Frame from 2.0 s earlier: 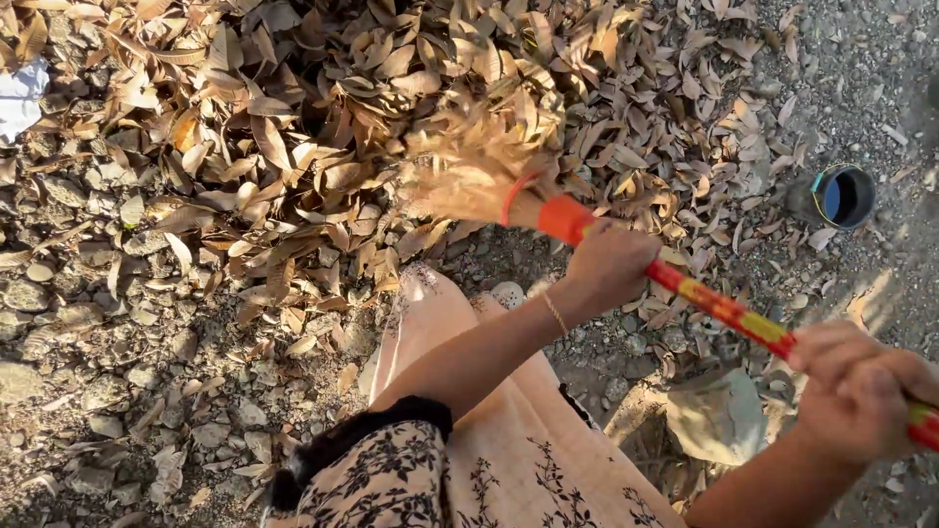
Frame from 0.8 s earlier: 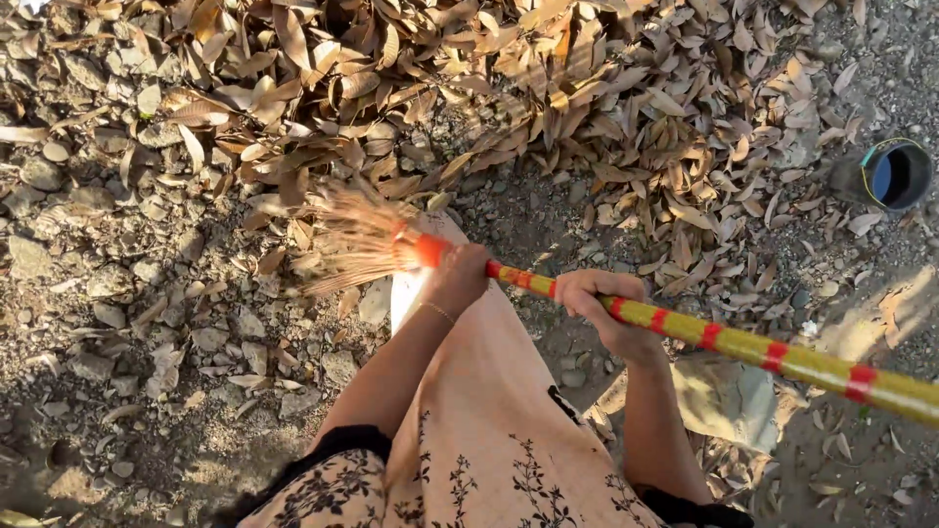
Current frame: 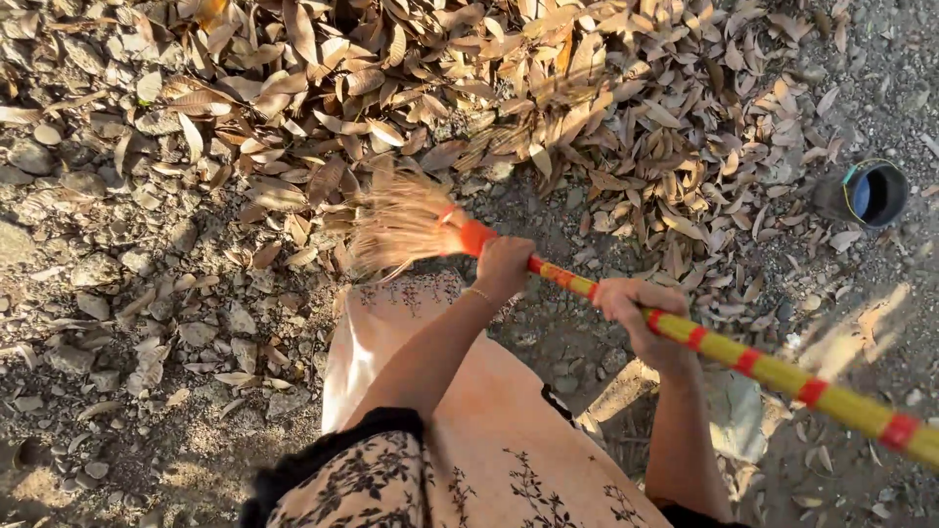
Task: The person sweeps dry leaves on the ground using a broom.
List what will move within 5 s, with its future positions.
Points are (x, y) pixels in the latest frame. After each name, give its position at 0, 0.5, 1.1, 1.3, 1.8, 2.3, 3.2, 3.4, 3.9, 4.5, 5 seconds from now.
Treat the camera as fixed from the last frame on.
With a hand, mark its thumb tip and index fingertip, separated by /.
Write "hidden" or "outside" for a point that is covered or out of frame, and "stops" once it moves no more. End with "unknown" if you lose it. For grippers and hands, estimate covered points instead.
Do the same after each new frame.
broom with red and yellow handle: (572, 282) (591, 277) (474, 290) (486, 308) (418, 314) (410, 327) (419, 254) (503, 189) (621, 111) (630, 40) (512, 60)
pile of dry brown leaves: (469, 81) (411, 74) (337, 93) (286, 95) (307, 99) (324, 96) (384, 38) outside outside outside outside
left hand: (530, 262)/(531, 259) (565, 275)/(564, 270) (469, 259)/(469, 243) (491, 288)/(493, 272) (417, 281)/(415, 274) (396, 310)/(394, 306) (385, 234)/(389, 232) (482, 177)/(485, 164) (576, 131)/(580, 118) (590, 55)/(598, 27) (460, 87)/(457, 84)
right hand: (625, 298)/(621, 316) (788, 342)/(776, 363) (468, 345)/(464, 355) (554, 430)/(560, 449) (391, 364)/(391, 378) (424, 355)/(416, 377) (431, 246)/(435, 272) (496, 186)/(494, 208) (789, 100)/(774, 137) outside/(651, 12) (649, 17)/(638, 55)

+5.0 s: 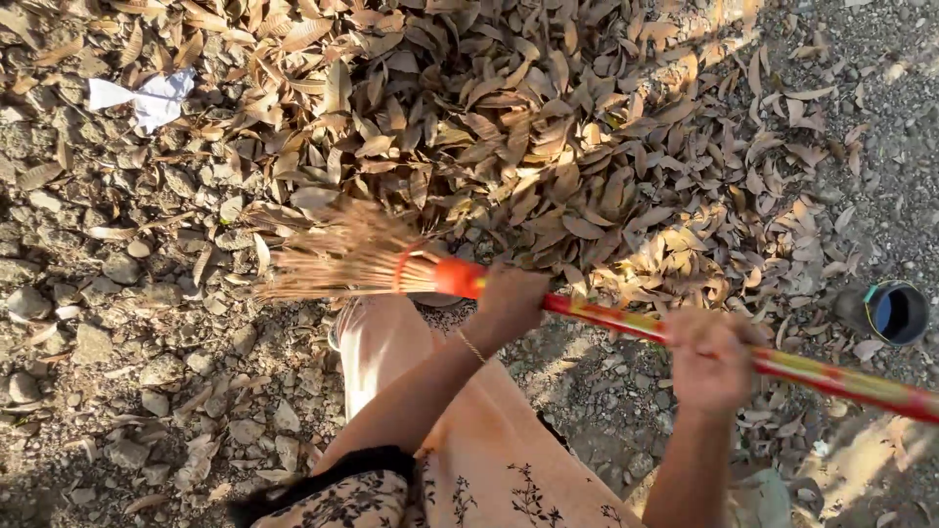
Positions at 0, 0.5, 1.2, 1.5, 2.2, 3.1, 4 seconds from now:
broom with red and yellow handle: (594, 314) (570, 256) (455, 317) (514, 290) (471, 341) (481, 330) (464, 444)
pile of dry brown leaves: (506, 132) (441, 89) (422, 90) (439, 101) (441, 121) (440, 135) (446, 269)
left hand: (539, 305)/(537, 300) (558, 228)/(561, 221) (422, 301)/(421, 296) (517, 263)/(521, 255) (458, 314)/(461, 310) (476, 293)/(480, 285) (457, 391)/(462, 383)
right hand: (722, 339)/(712, 362) (573, 277)/(562, 290) (490, 323)/(475, 343) (490, 305)/(485, 318) (491, 347)/(478, 361) (459, 362)/(456, 376) (448, 512)/(446, 516)

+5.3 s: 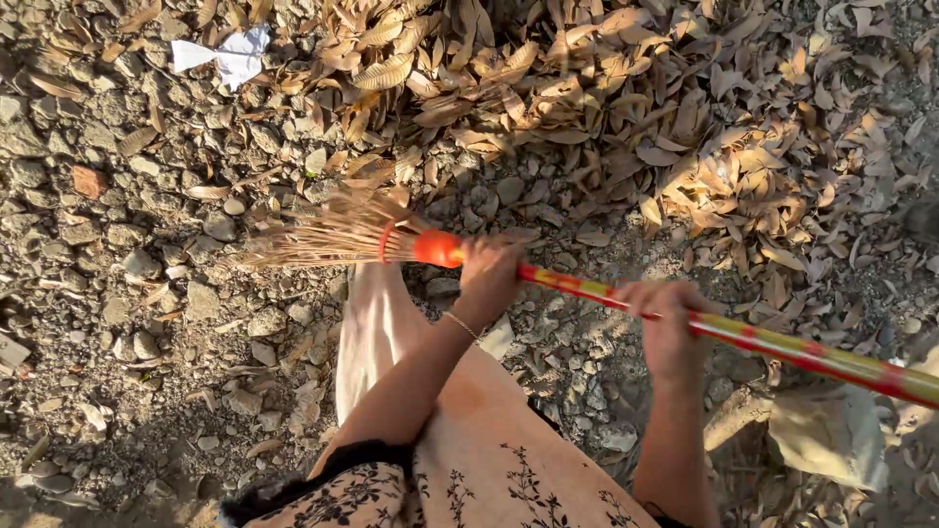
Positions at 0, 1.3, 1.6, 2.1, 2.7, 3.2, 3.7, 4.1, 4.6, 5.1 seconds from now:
broom with red and yellow handle: (580, 287) (518, 179) (519, 192) (605, 68) outside (579, 8) outside outside outside outside
pile of dry brown leaves: (587, 95) outside outside outside outside outside outside outside outside outside
left hand: (522, 273)/(523, 264) (519, 172)/(522, 160) (499, 206)/(504, 191) (573, 71)/(577, 66) outside (530, 31)/(532, 29) outside outside outside (535, 1)/(537, 1)
right hand: (670, 294)/(659, 317) (508, 182)/(503, 194) (642, 209)/(616, 231) (625, 26)/(621, 35) outside outside outside outside outside outside

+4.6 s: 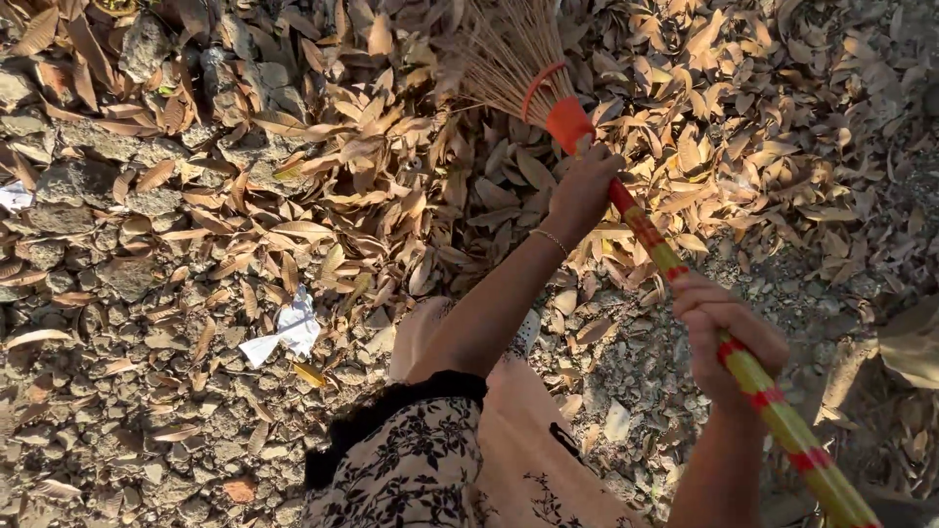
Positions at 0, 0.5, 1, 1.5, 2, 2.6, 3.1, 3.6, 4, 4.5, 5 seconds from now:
broom with red and yellow handle: (643, 227) (638, 303) (702, 275) (676, 312) (705, 312) (628, 295) (543, 340) (598, 318) (506, 374) (588, 418) (564, 468)
pile of dry brown leaves: (572, 147) (576, 137) (588, 133) (620, 137) (614, 151) (556, 182) (525, 190) (505, 209) (524, 198) (525, 270) (551, 348)
left hand: (620, 180)/(617, 172) (590, 272)/(591, 270) (669, 235)/(676, 230) (637, 267)/(643, 264) (678, 298)/(685, 290) (594, 250)/(594, 244) (492, 344)/(490, 339) (585, 297)/(585, 284) (470, 359)/(473, 356) (570, 401)/(567, 387) (535, 394)/(536, 385)
right hand: (699, 304)/(695, 317) (685, 314)/(672, 324) (775, 371)/(770, 384) (701, 335)/(698, 341) (923, 454)/(887, 469) (662, 341)/(659, 347) (608, 335)/(602, 354) (699, 396)/(694, 415) (533, 388)/(528, 396) (772, 500)/(757, 522) outside

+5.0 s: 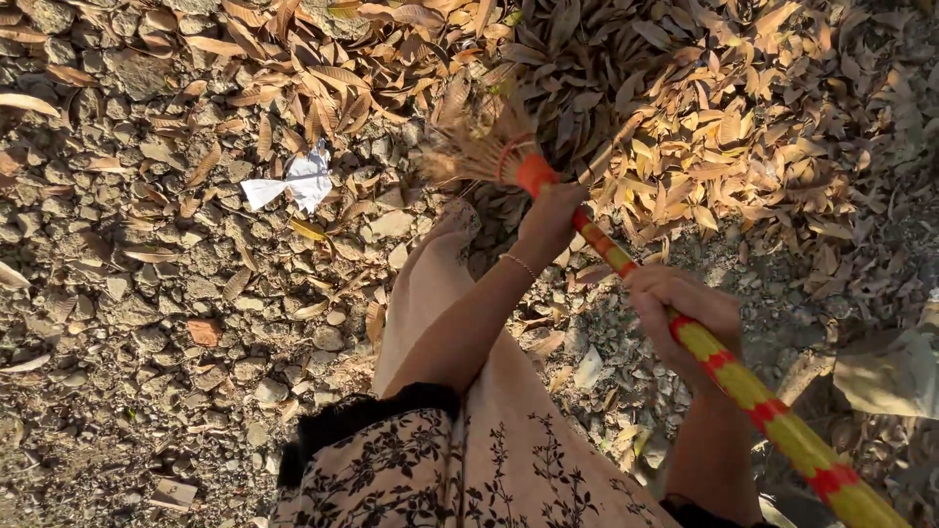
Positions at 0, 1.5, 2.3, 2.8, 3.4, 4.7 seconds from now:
broom with red and yellow handle: (613, 255) (582, 173) (441, 114) (385, 79) (436, 66) (389, 94)
pile of dry brown leaves: (646, 110) outside outside outside outside outside
left hand: (577, 222)/(583, 208) (560, 164)/(557, 147) (439, 119)/(440, 117) (357, 91)/(364, 78) (432, 100)/(443, 77) (376, 99)/(380, 95)
right hand: (645, 289)/(647, 302) (649, 189)/(629, 209) (411, 75)/(402, 83) (482, 87)/(459, 102) (542, 59)/(506, 93) (347, 32)/(344, 40)

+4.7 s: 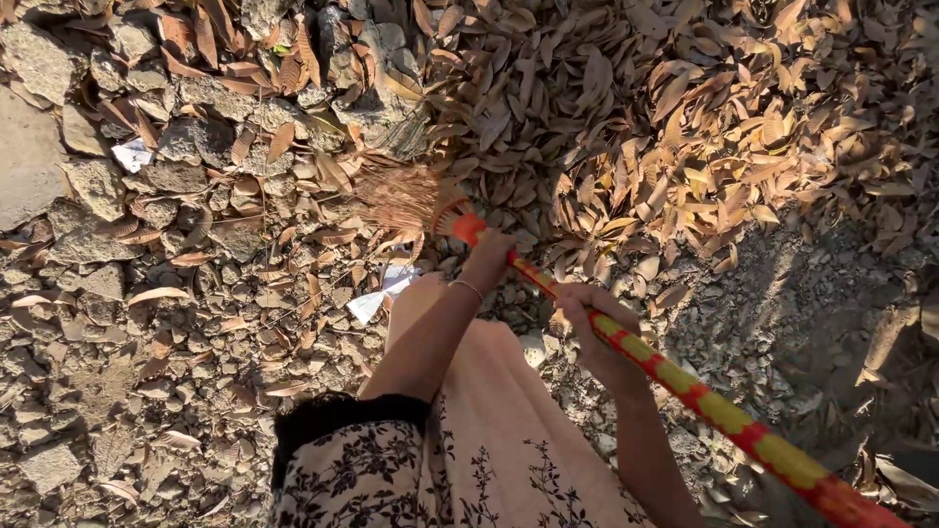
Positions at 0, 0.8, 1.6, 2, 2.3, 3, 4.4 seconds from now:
broom with red and yellow handle: (555, 289) (554, 287) (562, 315) (673, 312) (572, 327) (643, 336) (689, 310)
pile of dry brown leaves: (631, 125) (621, 126) (622, 132) (617, 142) (624, 145) (631, 139) (682, 141)
left hand: (506, 260)/(509, 257) (504, 262)/(508, 254) (521, 292)/(522, 289) (660, 302)/(659, 293) (525, 334)/(520, 321) (606, 319)/(607, 303) (669, 266)/(670, 258)
right hand: (567, 304)/(561, 307) (560, 305)/(554, 306) (589, 326)/(582, 330) (887, 429)/(847, 435) (654, 317)/(653, 346) (840, 403)/(827, 409) (712, 395)/(731, 417)

